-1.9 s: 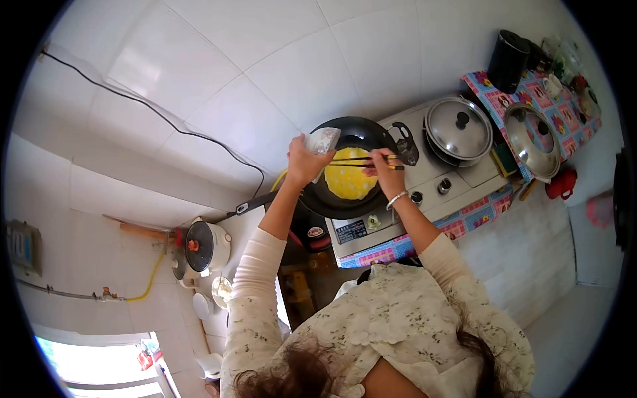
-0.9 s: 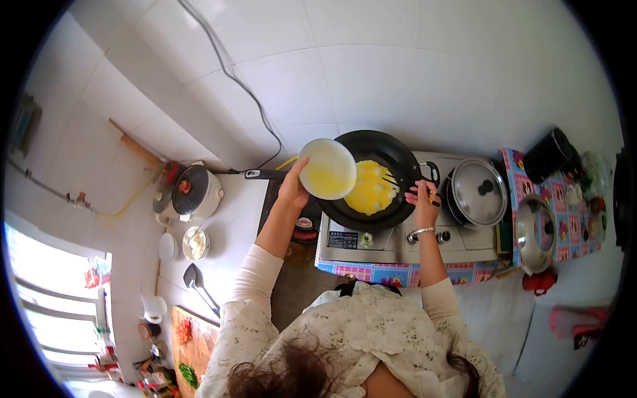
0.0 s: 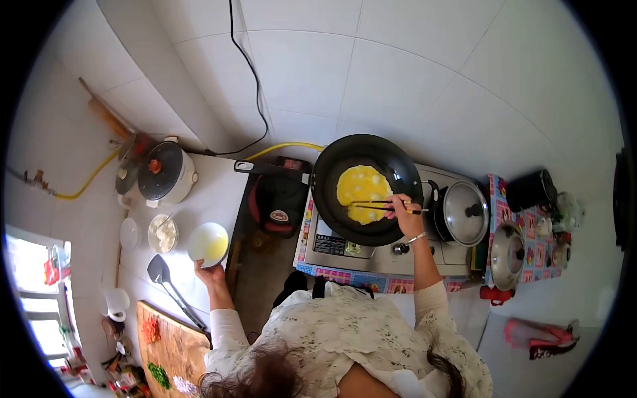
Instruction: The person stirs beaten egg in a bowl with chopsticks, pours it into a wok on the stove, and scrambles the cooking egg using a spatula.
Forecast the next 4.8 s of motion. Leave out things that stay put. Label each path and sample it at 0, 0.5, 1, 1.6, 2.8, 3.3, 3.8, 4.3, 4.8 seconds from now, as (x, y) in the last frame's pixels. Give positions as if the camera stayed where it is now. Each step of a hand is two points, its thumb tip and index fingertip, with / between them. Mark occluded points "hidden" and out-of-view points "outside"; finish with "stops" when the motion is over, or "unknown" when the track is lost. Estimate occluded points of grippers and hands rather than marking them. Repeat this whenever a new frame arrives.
white ceramic bowl: (208, 245) (198, 235) (196, 238) (194, 250) stops
pair of dark chopsticks: (384, 206) (411, 201) (386, 210) (387, 191) (373, 195) (398, 220) (404, 227) (393, 219) (393, 225)
left hand: (202, 259)/(199, 249) (193, 248)/(192, 241) (193, 252)/(190, 243) (192, 264)/(189, 255) (196, 265)/(199, 258) (194, 266)/(196, 258) (193, 260)/(203, 256) (267, 189)/(265, 185) (297, 164)/(297, 161)
right hand: (395, 197)/(388, 199) (409, 190)/(405, 188) (387, 199)/(381, 202) (393, 187)/(387, 187) (380, 187)/(374, 190) (412, 211)/(404, 214) (421, 220)/(412, 222) (397, 216)/(391, 216) (386, 220)/(381, 224)

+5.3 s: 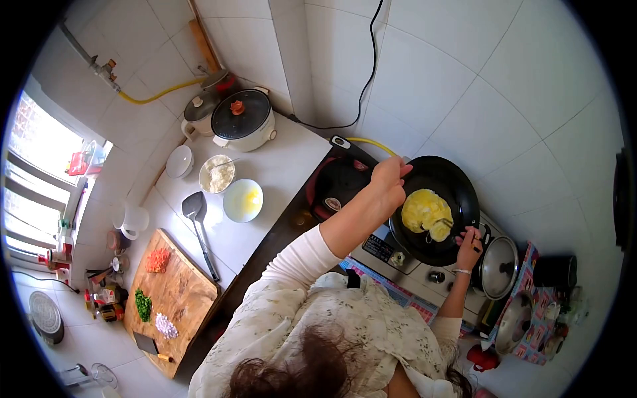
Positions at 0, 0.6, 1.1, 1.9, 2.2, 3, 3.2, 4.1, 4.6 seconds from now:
pair of dark chopsticks: (462, 237) (442, 220) (416, 235) stops
left hand: (403, 163)/(400, 160) (393, 163)/(390, 159) (377, 162)/(379, 161) (323, 181)/(327, 181) (294, 200)/(294, 199) (245, 234)/(245, 232) (229, 265)/(228, 263) outside outside
right hand: (470, 228)/(466, 227) (444, 218)/(441, 216) (403, 245)/(412, 237) (317, 244)/(316, 231) (288, 267)/(285, 261) (257, 306)/(263, 303) (235, 337)/(239, 330) outside outside

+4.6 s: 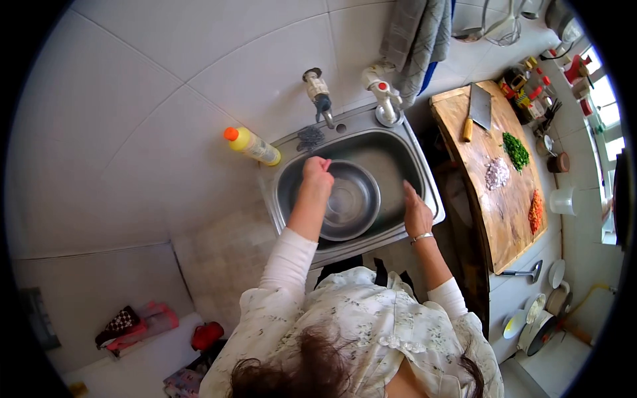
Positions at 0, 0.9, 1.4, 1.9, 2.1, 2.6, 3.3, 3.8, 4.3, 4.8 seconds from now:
left hand: (324, 161)/(320, 158) (370, 158)/(369, 157) (483, 213)/(482, 210) (476, 291)/(474, 298) (468, 313)/(467, 317) (487, 322)/(485, 327) (483, 339)/(481, 342) (480, 334)/(477, 337) stops
right hand: (399, 199)/(405, 189) (348, 312)/(328, 288) (474, 292)/(500, 276) outside outside outside outside outside outside outside

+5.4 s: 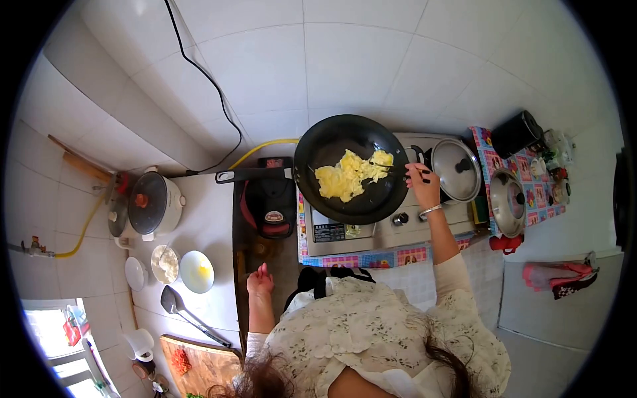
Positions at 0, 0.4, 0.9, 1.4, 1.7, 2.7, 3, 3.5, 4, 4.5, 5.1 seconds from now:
pair of dark chopsticks: (400, 172) (371, 176) (350, 184) (367, 181) (382, 175) (195, 273) (207, 275) (198, 269) stops
metal spatula with black handle: (188, 314) (188, 314) (188, 314) (188, 314) (188, 314) (188, 314) (188, 314) (185, 316) (169, 308) (378, 185) (376, 185)
left hand: (256, 273)/(257, 265) (255, 274)/(258, 265) (253, 288)/(254, 280) (269, 301)/(268, 292) (269, 307)/(269, 300) (257, 380)/(255, 377) (268, 387)/(265, 384) outside outside (241, 329)/(251, 321) (310, 241)/(316, 239)
right hand: (410, 167)/(405, 168) (375, 171)/(370, 171) (362, 177)/(355, 177) (375, 175)/(370, 175) (392, 171)/(387, 170) (209, 294)/(202, 287) (210, 286)/(197, 282) (212, 360)/(203, 354) (200, 344)/(198, 336) (404, 244)/(402, 227) (403, 227)/(399, 208)

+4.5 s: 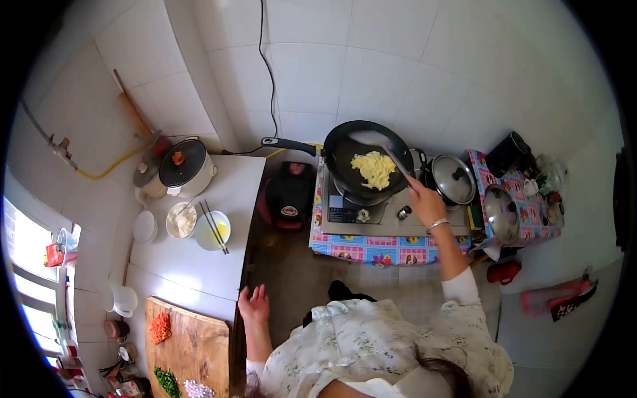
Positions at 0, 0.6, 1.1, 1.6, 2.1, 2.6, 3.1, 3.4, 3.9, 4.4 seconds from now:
metal spatula with black handle: (389, 155) (387, 168) (365, 180) (360, 186) (363, 200) (360, 220) stops
left hand: (244, 288)/(255, 286) (328, 208)/(333, 211) (367, 178)/(375, 184) (355, 194)/(365, 194) (362, 207)/(369, 210) (330, 252)/(332, 250) (385, 319)/(384, 314) (391, 314)/(389, 310) stops
right hand: (409, 191)/(407, 179) (408, 194)/(404, 181) (413, 213)/(421, 205) (403, 218)/(404, 206) (409, 215)/(398, 209) (408, 217)/(396, 211) stops

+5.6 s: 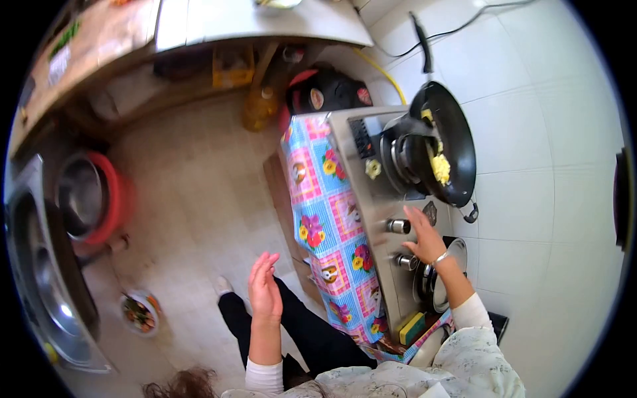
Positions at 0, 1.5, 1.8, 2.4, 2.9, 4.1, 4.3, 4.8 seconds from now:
metal spatula with black handle: (410, 126) (496, 150) (498, 150) (504, 160) (493, 141) (494, 140) (497, 139) (506, 166)
left hand: (263, 263)/(267, 251) (435, 72)/(439, 73) (430, 64)/(438, 66) (423, 61)/(431, 65) (420, 63)/(431, 64) (424, 61)/(434, 67) (425, 61)/(434, 67) (421, 66)/(433, 67)
right hand: (405, 244)/(406, 211) (513, 194)/(507, 189) (507, 180)/(504, 176) (520, 194)/(515, 190) (505, 171)/(501, 171) (513, 172)/(506, 170) (506, 163)/(502, 163) (516, 193)/(512, 192)

